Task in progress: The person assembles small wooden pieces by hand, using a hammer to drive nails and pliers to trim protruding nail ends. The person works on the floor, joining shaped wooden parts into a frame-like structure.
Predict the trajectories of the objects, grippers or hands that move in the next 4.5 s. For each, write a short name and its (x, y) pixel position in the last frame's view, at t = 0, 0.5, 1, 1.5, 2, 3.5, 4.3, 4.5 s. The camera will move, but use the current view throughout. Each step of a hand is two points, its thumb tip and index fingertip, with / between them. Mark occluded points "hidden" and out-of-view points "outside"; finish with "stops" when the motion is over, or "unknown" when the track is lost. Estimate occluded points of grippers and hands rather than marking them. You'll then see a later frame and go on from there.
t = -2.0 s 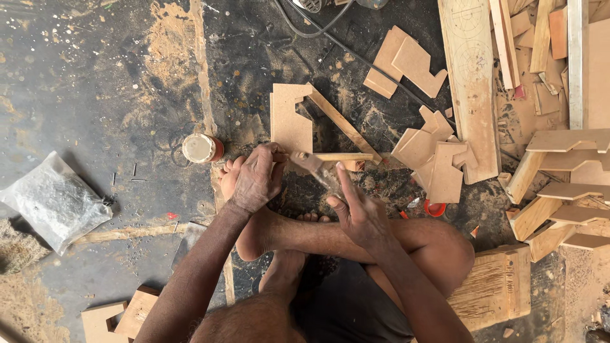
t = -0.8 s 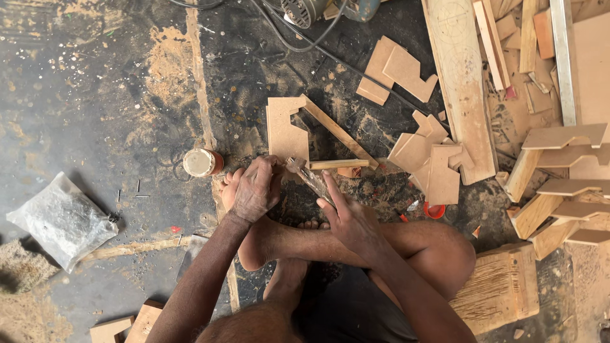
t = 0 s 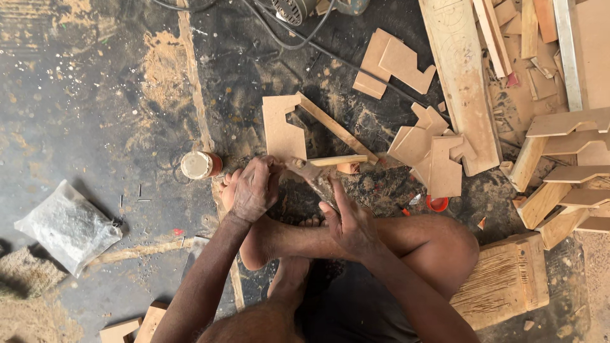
hammer with wooden handle: (314, 179) (317, 131) (306, 134) (305, 135) (303, 135) (302, 180) (305, 181) (300, 184)
left hand: (276, 173)/(272, 160) (277, 172)/(271, 162) (276, 179)/(275, 156) (257, 181)/(274, 159) (279, 159)/(266, 138) (284, 159)/(271, 150) stops
right hand: (321, 204)/(326, 174) (296, 163)/(331, 125) (291, 165)/(317, 126) (289, 165)/(316, 125) (289, 166)/(315, 125) (319, 205)/(324, 176) stops

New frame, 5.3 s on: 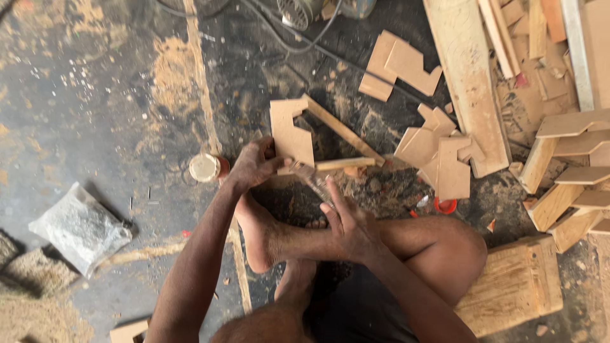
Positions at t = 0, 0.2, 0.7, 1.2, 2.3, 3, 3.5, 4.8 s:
hammer with wooden handle: (313, 181) (329, 171) (313, 144) (321, 141) (335, 136) (317, 142) (312, 144) (328, 141)
small nail: (153, 202) (153, 202) (153, 202) (153, 202) hidden hidden (293, 165) (297, 169)
left hand: (290, 161)/(280, 150) (290, 161)/(280, 151) (286, 160)/(278, 150) (284, 161)/(275, 149) (163, 189)/(159, 192) (175, 202)/(171, 199) (282, 176)/(283, 171) (287, 174)/(282, 168)
right hand: (325, 208)/(331, 178) (330, 197)/(348, 164) (304, 173)/(329, 136) (307, 168)/(335, 131) (322, 163)/(348, 128) (307, 168)/(333, 134) (300, 170)/(327, 137) (328, 171)/(344, 144)

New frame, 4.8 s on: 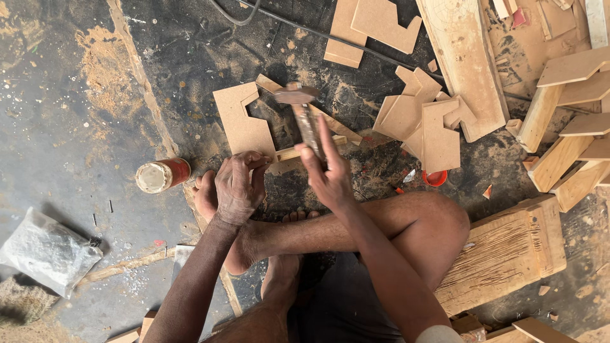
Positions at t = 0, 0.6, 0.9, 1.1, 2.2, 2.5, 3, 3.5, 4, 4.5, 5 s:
hammer with wooden handle: (304, 119) (301, 169) (302, 168) (320, 163) (307, 166) (317, 137) (301, 125) (309, 137) (309, 159) (328, 162) (309, 160)
wooden frame with notched panel: (245, 123) (245, 123) (245, 123) (245, 123) (245, 123) (245, 123) (255, 123) (259, 122) stops
left hand: (264, 161)/(256, 156) (271, 160)/(266, 148) (273, 158)/(268, 147) (275, 157)/(269, 147) (276, 159)/(274, 150) (264, 166)/(268, 150) (281, 146)/(255, 135) (282, 143)/(264, 132) stops
right hand: (308, 152)/(322, 119) (322, 198)/(321, 165) (328, 195)/(327, 164) (333, 190)/(339, 161) (330, 189)/(330, 160) (309, 172)/(333, 127) (291, 159)/(318, 117) (314, 162)/(325, 129) (330, 188)/(329, 154) (333, 188)/(338, 160) (328, 185)/(328, 155)

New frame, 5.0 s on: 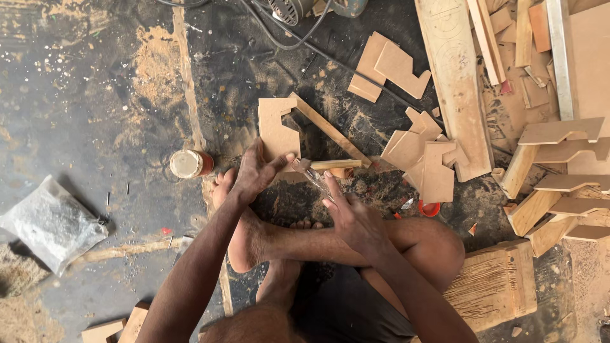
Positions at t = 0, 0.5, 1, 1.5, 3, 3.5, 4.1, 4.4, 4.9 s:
hammer with wooden handle: (315, 178) (329, 180) (314, 178) (325, 177) (376, 157) (377, 154) (380, 171) stops
left hand: (294, 156)/(275, 149) (292, 155)/(274, 151) (291, 155)/(275, 147) (291, 156)/(275, 149) (256, 157)/(241, 146) (257, 182)/(243, 163) (248, 181)/(235, 162) (234, 187)/(220, 169) (216, 227)/(199, 210)
right hand: (329, 205)/(333, 176) (335, 205)/(345, 179) (326, 206)/(329, 177) (332, 202)/(341, 174) (362, 172)/(388, 162) (352, 175)/(383, 147) (442, 194)/(483, 185) (419, 235)/(436, 230) (193, 207)/(179, 178)

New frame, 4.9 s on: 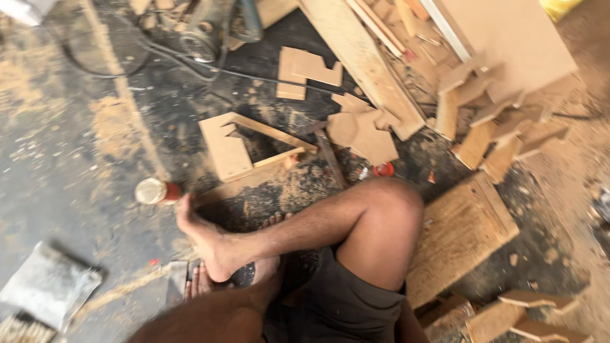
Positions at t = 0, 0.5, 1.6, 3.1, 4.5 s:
orange-handled pliers: hidden hidden hidden (413, 189) (281, 163)
wooden frame with notched panel: (227, 148) (227, 148) (227, 148) (227, 148) (245, 154)
left hand: (213, 263)/(192, 252) (211, 262)/(191, 255) (221, 243)/(209, 237) (231, 217)/(222, 206) (255, 184)/(253, 187)
right hand: (183, 247)/(163, 224) (182, 248)/(164, 220) (372, 281)/(400, 269) (429, 183)/(407, 182) (300, 150)/(290, 160)

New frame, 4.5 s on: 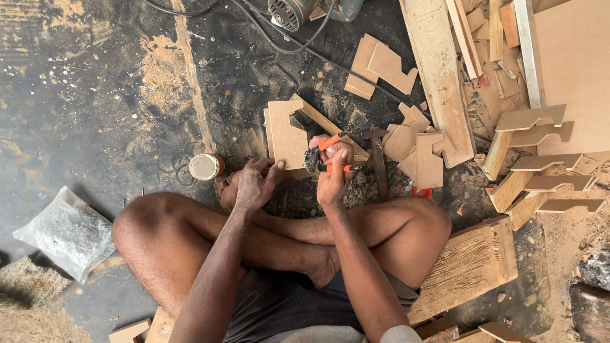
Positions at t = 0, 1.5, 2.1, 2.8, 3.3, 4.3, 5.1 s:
hammer with wooden handle: (378, 160) (378, 160) (378, 160) (378, 160) (378, 160) (368, 147) (372, 148)
orange-handled pliers: (325, 157) (366, 174) stops
left hand: (282, 163)/(277, 164) (120, 215)/(111, 207) (140, 213)/(131, 205) (133, 212)/(107, 205) (57, 210)/(61, 215) (268, 163)/(271, 160) (265, 165)/(265, 161)
right hand: (345, 147)/(331, 153) (379, 153)/(411, 142) (377, 172)/(399, 156) (363, 176)/(383, 160) (353, 177)/(372, 158) (350, 169)/(377, 146) (355, 163)/(371, 156)

